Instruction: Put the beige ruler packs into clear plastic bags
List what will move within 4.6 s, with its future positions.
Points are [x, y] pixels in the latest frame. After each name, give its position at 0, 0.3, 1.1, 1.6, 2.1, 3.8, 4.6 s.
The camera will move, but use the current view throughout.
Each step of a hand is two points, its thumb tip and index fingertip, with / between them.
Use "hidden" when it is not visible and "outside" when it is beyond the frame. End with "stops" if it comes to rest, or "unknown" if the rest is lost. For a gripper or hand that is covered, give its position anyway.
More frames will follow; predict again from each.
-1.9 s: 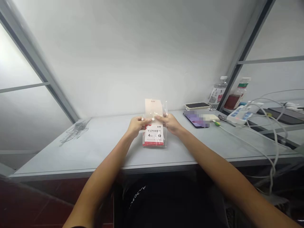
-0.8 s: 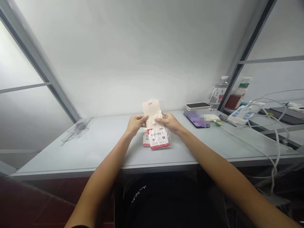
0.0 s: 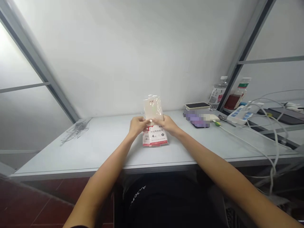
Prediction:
beige ruler pack in clear plastic bag: [155, 123] [156, 122] [156, 122] [155, 122] [152, 134] [154, 132] [149, 129]
left hand: [152, 120]/[146, 124] [151, 118]/[147, 124] [153, 118]/[153, 123] [153, 118]/[150, 124] [152, 131]/[143, 137] [149, 132]/[145, 137] [145, 123]/[143, 127]
right hand: [153, 119]/[152, 120] [154, 119]/[154, 122] [154, 118]/[152, 120] [154, 117]/[153, 121] [154, 133]/[161, 135] unknown

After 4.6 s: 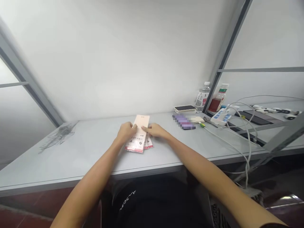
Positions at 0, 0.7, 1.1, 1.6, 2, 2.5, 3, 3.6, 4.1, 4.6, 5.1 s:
beige ruler pack in clear plastic bag: [139, 132] [143, 128] [146, 129] [146, 129] [146, 129] [144, 128] [145, 130] [146, 131] [146, 128] stops
left hand: [135, 126]/[133, 131] [140, 125]/[137, 131] [140, 125]/[140, 132] [140, 125]/[140, 130] stops
right hand: [141, 127]/[150, 134] [141, 124]/[140, 126] [142, 126]/[142, 127] [143, 127]/[143, 129] [143, 127]/[143, 130] [141, 123]/[142, 129] [141, 127]/[140, 129] [142, 128]/[141, 130] [142, 125]/[141, 127] stops

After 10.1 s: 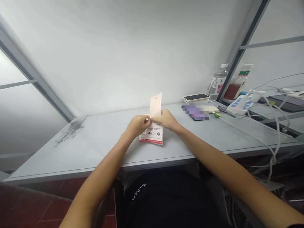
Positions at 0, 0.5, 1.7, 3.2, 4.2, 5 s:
beige ruler pack in clear plastic bag: [155, 119] [154, 117] [155, 113] [155, 115] [155, 111] [156, 110]
right hand: [153, 121]/[153, 122] [152, 117]/[150, 116] [154, 109]/[150, 109] [155, 108]/[153, 106] [157, 107]/[157, 107] [158, 107]/[157, 107]

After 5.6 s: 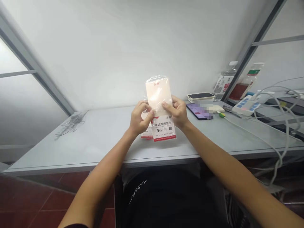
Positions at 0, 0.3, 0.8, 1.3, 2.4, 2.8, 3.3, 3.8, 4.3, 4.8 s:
left hand: [154, 111]/[151, 115] [152, 111]/[150, 116] [152, 111]/[149, 117] [151, 110]/[150, 114] [150, 109]/[150, 114] [153, 109]/[149, 108] [158, 112]/[156, 111] [158, 113]/[149, 103] [158, 113]/[154, 109] [157, 112]/[155, 112]
right hand: [164, 103]/[161, 101] [160, 106]/[158, 103] [160, 106]/[158, 103] [161, 105]/[159, 103] [161, 105]/[159, 103] [163, 103]/[160, 98] [162, 105]/[160, 98] [163, 103]/[161, 94] [163, 105]/[170, 87] [162, 106]/[170, 89]

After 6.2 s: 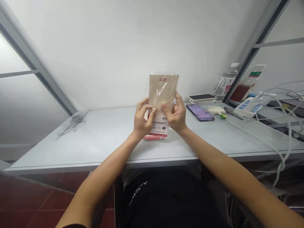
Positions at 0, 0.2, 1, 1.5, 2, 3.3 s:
left hand: [156, 110]/[155, 110] [156, 110]/[154, 111] [154, 109]/[153, 110] [154, 108]/[153, 110] [150, 108]/[154, 111] [150, 108]/[151, 112]
right hand: [164, 105]/[169, 90] [163, 105]/[168, 91] [162, 105]/[166, 92] [161, 105]/[164, 95] [163, 104]/[164, 94] [155, 110]/[158, 118]

